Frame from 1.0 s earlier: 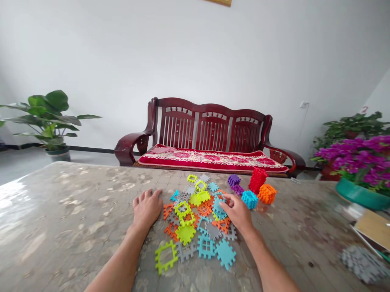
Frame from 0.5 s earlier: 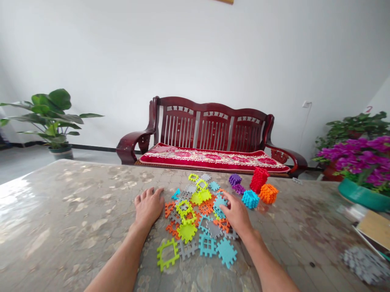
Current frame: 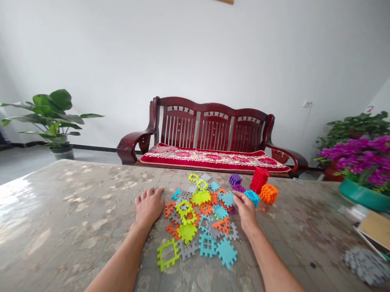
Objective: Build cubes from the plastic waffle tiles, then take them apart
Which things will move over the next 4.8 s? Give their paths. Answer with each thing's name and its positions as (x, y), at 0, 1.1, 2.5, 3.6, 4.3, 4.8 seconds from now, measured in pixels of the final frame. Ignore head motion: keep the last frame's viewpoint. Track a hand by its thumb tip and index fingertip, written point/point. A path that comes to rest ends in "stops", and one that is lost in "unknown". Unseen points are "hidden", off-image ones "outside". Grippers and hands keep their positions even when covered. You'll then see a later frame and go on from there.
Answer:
light blue solid tile: (228, 199) (214, 201) (217, 200) (215, 198) (220, 194) (235, 200)
light blue solid tile: (221, 212) (209, 217) hidden (233, 205) hidden hidden
orange triangle tile: (222, 225) (216, 231) (221, 231) stops
right hand: (234, 196)/(233, 193) (214, 207)/(211, 200) (225, 195)/(220, 192) (232, 204)/(227, 197) (223, 201)/(226, 193) (235, 205)/(241, 203)

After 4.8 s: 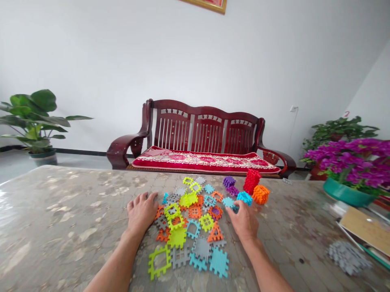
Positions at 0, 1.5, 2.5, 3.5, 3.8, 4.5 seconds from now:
light blue waffle tile: (209, 189) (209, 189) (209, 188) (231, 202) stops
right hand: (229, 207)/(235, 204) (228, 208)/(227, 210) (209, 190)/(213, 185) (231, 204)/(235, 197) (233, 206)/(235, 201) (218, 213)/(214, 215)

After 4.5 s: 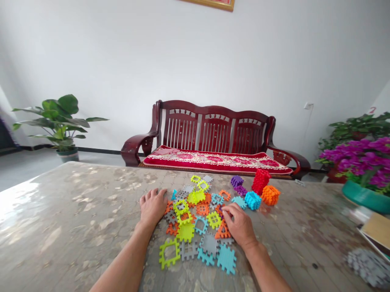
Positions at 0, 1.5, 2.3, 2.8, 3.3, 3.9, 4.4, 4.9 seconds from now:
light blue open frame tile: (201, 225) (201, 225) (200, 224) (213, 208) (222, 208) (221, 205) (240, 200) (240, 203)
right hand: (226, 211)/(222, 213) (222, 217)/(218, 216) (202, 231)/(198, 214) (214, 214)/(214, 197) (222, 211)/(222, 201) (219, 202)/(219, 200) (238, 200)/(243, 196) (239, 203)/(245, 198)

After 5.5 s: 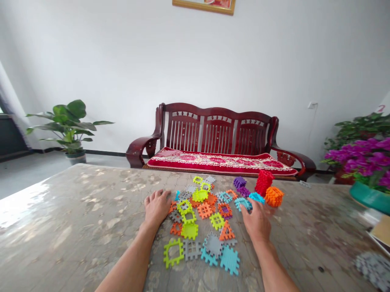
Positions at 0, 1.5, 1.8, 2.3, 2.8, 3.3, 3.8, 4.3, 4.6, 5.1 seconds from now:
orange triangle tile: (227, 232) (227, 232) (227, 232) (227, 232) (227, 232) (227, 232) (227, 232) (227, 232) (227, 232) (217, 232)
right hand: (243, 204)/(247, 199) (226, 208)/(223, 198) (225, 209)/(220, 199) (227, 212)/(217, 205) (227, 209)/(221, 206) (229, 210)/(223, 207) (227, 213)/(219, 208) (226, 209)/(221, 204) (230, 215)/(228, 207) (220, 268)/(212, 231)

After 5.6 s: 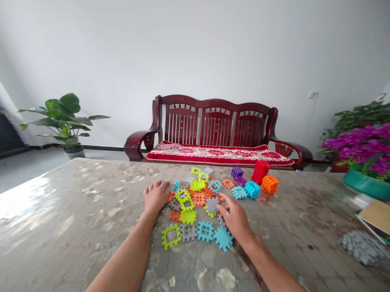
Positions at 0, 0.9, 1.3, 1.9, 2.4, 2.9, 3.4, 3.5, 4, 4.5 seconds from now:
light blue four-pane tile: (206, 231) (214, 208) (240, 191) stops
light blue solid tile: (223, 238) (223, 238) (223, 238) (223, 238) (223, 238) (224, 238) (227, 228) (232, 218) (227, 207) (231, 198)
right hand: (220, 206)/(216, 197) (218, 217)/(218, 198) (242, 195)/(249, 186) (241, 195)/(243, 187) (234, 203)/(233, 202) (223, 224)/(224, 223) (235, 238)/(223, 222) (238, 230)/(227, 213) (232, 218)/(229, 201) (235, 207)/(236, 197)

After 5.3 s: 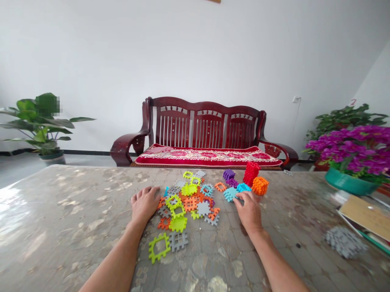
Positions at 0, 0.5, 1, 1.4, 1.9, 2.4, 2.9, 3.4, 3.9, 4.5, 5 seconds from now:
gray four-pane tile: (211, 218) (211, 218) (208, 219) (210, 215) (211, 208) (218, 210) (230, 193) stops
right hand: (235, 196)/(235, 197) (218, 222)/(219, 201) (215, 222)/(212, 201) (212, 221)/(207, 201) (215, 215)/(209, 198) (224, 218)/(218, 210) (235, 196)/(238, 193) (234, 197)/(237, 200) (231, 199)/(232, 202) (220, 204)/(216, 205) (205, 189)/(205, 181)

